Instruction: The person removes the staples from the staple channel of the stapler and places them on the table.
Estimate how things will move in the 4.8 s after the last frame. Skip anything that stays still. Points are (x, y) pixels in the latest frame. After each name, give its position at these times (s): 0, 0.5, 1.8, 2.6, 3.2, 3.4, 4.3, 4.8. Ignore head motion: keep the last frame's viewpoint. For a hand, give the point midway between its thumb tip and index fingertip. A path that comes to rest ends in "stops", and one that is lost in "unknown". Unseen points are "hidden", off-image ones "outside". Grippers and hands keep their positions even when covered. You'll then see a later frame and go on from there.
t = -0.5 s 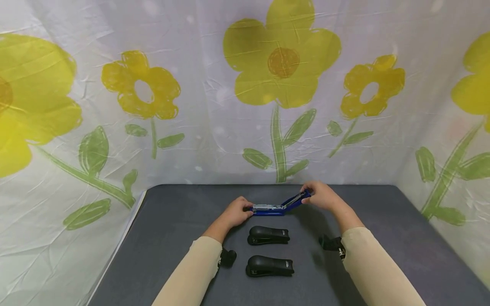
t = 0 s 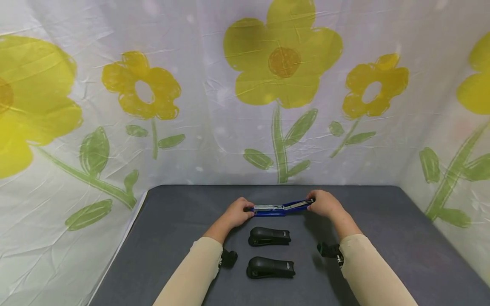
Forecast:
silver staple strip: (269, 207) (269, 207) (269, 207) (267, 206) (270, 205) (271, 204) (288, 197) (298, 193)
right hand: (302, 204) (301, 203) (270, 208) (267, 205) (270, 203) (271, 203) (287, 197) (298, 193)

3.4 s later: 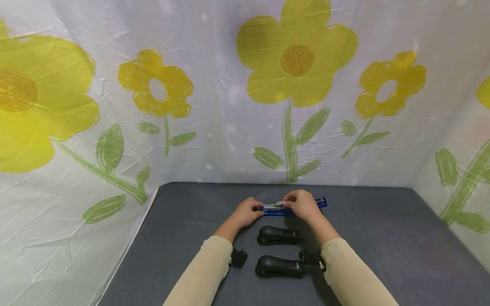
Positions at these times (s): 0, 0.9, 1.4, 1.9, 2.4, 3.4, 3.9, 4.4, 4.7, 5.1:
silver staple strip: (280, 203) (298, 197) (308, 193) (318, 194) (329, 196) (335, 209) stops
right hand: (280, 202) (297, 196) (308, 193) (318, 193) (328, 196) (334, 208) (334, 210) (332, 199) (328, 186) (314, 181)

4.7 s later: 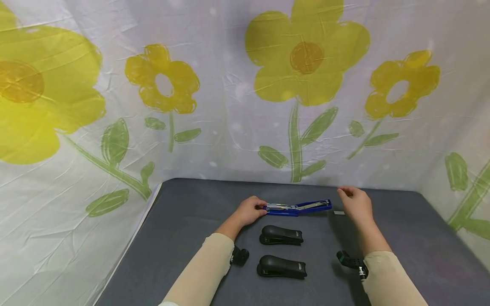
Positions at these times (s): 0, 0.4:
right hand: (333, 188) (319, 181)

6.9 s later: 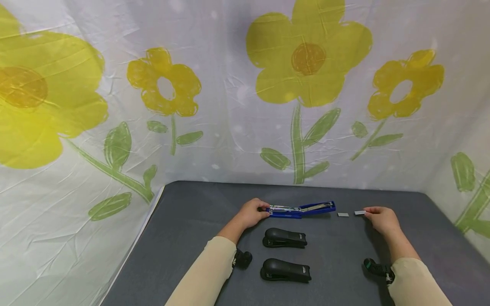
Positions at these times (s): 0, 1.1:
right hand: (360, 211) (345, 198)

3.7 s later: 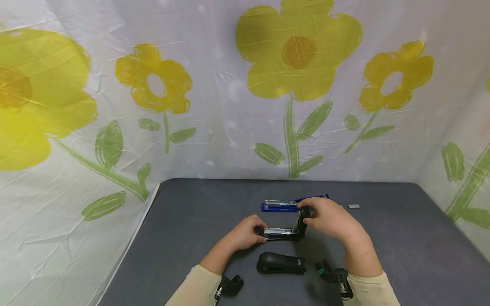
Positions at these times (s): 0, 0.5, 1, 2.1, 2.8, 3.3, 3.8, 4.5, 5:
silver staple strip: (283, 230) (283, 230) (283, 230) (283, 230) (280, 230) (279, 230) (279, 229) (292, 221) (310, 220)
right hand: (295, 214) (317, 218) (327, 224) (284, 230) (281, 234) (278, 229) (278, 229) (290, 222) (308, 221)

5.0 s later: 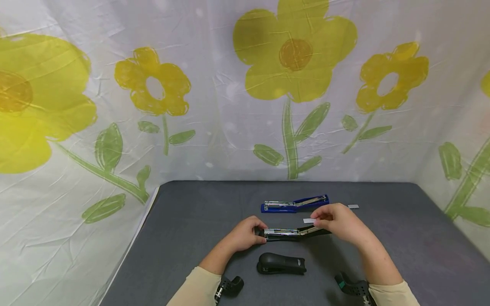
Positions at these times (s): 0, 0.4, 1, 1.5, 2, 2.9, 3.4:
silver staple strip: (309, 220) (320, 221) (343, 219) (349, 226) (345, 236) stops
right hand: (307, 221) (319, 221) (341, 220) (347, 226) (344, 236) (344, 214) (318, 209)

